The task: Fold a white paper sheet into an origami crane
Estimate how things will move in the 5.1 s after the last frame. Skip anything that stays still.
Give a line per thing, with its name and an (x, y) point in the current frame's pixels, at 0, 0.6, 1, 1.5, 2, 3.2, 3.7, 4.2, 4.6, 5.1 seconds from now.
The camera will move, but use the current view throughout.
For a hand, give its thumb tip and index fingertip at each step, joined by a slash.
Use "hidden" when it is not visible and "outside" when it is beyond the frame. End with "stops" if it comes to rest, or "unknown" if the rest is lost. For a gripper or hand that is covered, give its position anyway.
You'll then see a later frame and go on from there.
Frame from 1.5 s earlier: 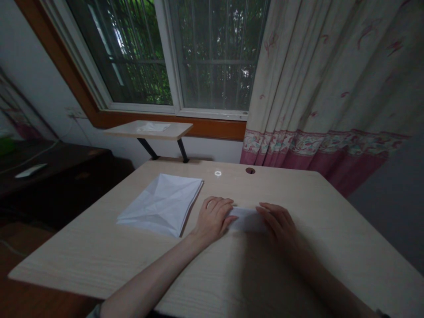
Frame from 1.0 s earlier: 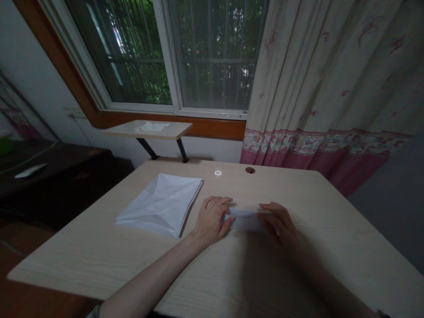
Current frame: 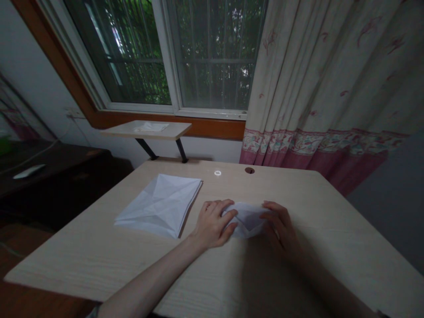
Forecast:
small folded white origami paper: (248, 220) (248, 218) (248, 217) (247, 216) (245, 215) (244, 209) stops
left hand: (235, 223)/(237, 214) (228, 225)/(237, 213) (227, 222)/(236, 209) (223, 214)/(235, 203) (217, 213)/(228, 200) (224, 209)/(225, 193) (228, 219)/(221, 184) (229, 214)/(215, 182) (228, 210)/(217, 184) (232, 215)/(223, 188)
right hand: (269, 225)/(261, 220) (265, 224)/(259, 215) (268, 222)/(259, 207) (269, 215)/(269, 197) (269, 211)/(265, 206) (268, 215)/(267, 197) unknown

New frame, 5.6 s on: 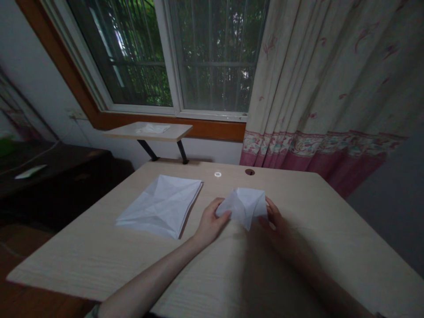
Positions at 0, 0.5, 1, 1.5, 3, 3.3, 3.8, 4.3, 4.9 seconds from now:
small folded white origami paper: (245, 207) (246, 214) (243, 216) (247, 217) (241, 227) (237, 226) (239, 222) stops
left hand: (231, 211)/(230, 206) (232, 214)/(236, 210) (231, 216)/(232, 203) (237, 217)/(230, 199) (229, 211)/(230, 207) (228, 219)/(232, 206) (236, 226)/(237, 213) (226, 213)/(232, 205) (223, 210)/(230, 204)
right hand: (261, 217)/(262, 198) (258, 220)/(250, 211) (251, 226)/(244, 209) (257, 214)/(255, 211) (254, 222)/(247, 211) (250, 227)/(238, 217) (253, 227)/(243, 216) (249, 228)/(242, 218) (243, 239)/(239, 219)

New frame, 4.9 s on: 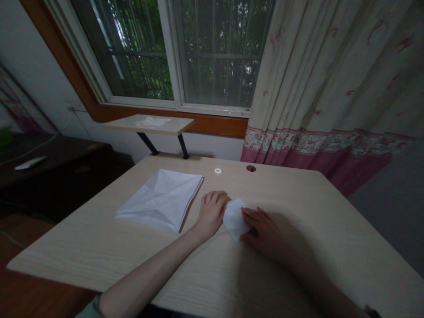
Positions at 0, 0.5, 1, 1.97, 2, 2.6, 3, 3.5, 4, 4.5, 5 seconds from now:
small folded white origami paper: (236, 218) (236, 219) (238, 217) (242, 219) (242, 219) (242, 217) (242, 213) stops
left hand: (223, 205)/(230, 200) (221, 200)/(225, 194) (238, 223)/(236, 196) (239, 230)/(242, 211) (239, 230)/(242, 213) (238, 231)/(240, 204) (237, 231)/(238, 202) (237, 229)/(239, 204) (236, 225)/(239, 205) stops
right hand: (242, 235)/(239, 215) (246, 226)/(241, 218) (254, 219)/(246, 213) (255, 213)/(254, 210) (255, 213)/(254, 210) (257, 212)/(256, 207) (258, 213)/(252, 205) (261, 213)/(258, 208) (257, 212)/(255, 210) (257, 212)/(254, 210) (252, 216)/(248, 207)

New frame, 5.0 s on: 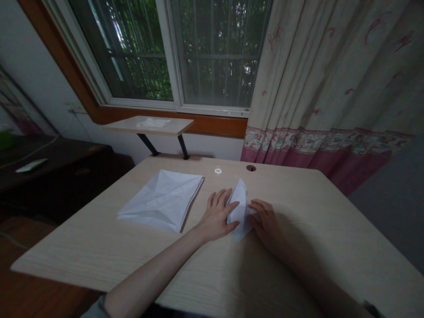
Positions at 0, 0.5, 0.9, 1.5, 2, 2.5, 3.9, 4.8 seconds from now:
small folded white origami paper: (240, 210) (239, 210) (239, 211) (238, 211) (239, 212) (239, 210) (239, 219) (238, 219)
left hand: (236, 224)/(239, 204) (236, 222)/(237, 199) (237, 220)/(237, 195) (224, 201)/(227, 200) (230, 209)/(232, 205) (230, 212)/(232, 198) (232, 211)/(238, 209) (238, 228)/(238, 214)
right hand: (253, 215)/(248, 207) (251, 219)/(244, 209) (250, 220)/(243, 211) (251, 220)/(242, 210) (250, 220)/(242, 210) (251, 220)/(246, 203) (255, 220)/(242, 212) (249, 221)/(240, 215)

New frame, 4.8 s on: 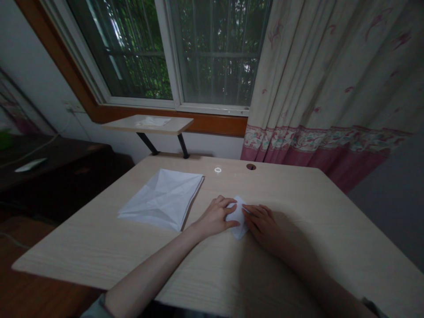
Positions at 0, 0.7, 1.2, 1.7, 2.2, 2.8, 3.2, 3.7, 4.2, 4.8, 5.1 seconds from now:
left hand: (239, 226)/(239, 213) (241, 240)/(242, 210) (238, 217)/(241, 209) (235, 215)/(240, 208) (234, 214)/(239, 208) (231, 212)/(237, 209) (229, 215)/(239, 209) (230, 219)/(240, 208) (230, 213)/(240, 206) stops
right hand: (250, 220)/(240, 214) (250, 220)/(241, 214) (252, 219)/(242, 217) (250, 220)/(241, 217) (250, 221)/(241, 209) (246, 233)/(241, 209) (245, 230)/(240, 211) (253, 221)/(243, 211) (254, 218)/(244, 210) (257, 211)/(251, 203) (257, 215)/(247, 209)

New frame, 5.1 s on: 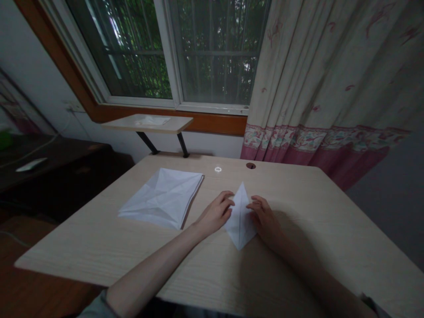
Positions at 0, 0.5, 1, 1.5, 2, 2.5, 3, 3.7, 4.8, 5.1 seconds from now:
left hand: (229, 210)/(237, 207) (243, 232)/(236, 208) (242, 234)/(237, 207) (233, 222)/(237, 205) (228, 210)/(235, 206) (231, 214)/(239, 212) (235, 216)/(237, 216) (235, 215)/(235, 219) (236, 212)/(237, 215) (234, 212)/(239, 215)
right hand: (257, 214)/(247, 208) (254, 216)/(241, 207) (255, 217)/(241, 208) (255, 216)/(246, 209) (258, 217)/(248, 210) (256, 219)/(248, 212) (254, 217)/(247, 212) (252, 216)/(247, 215) stops

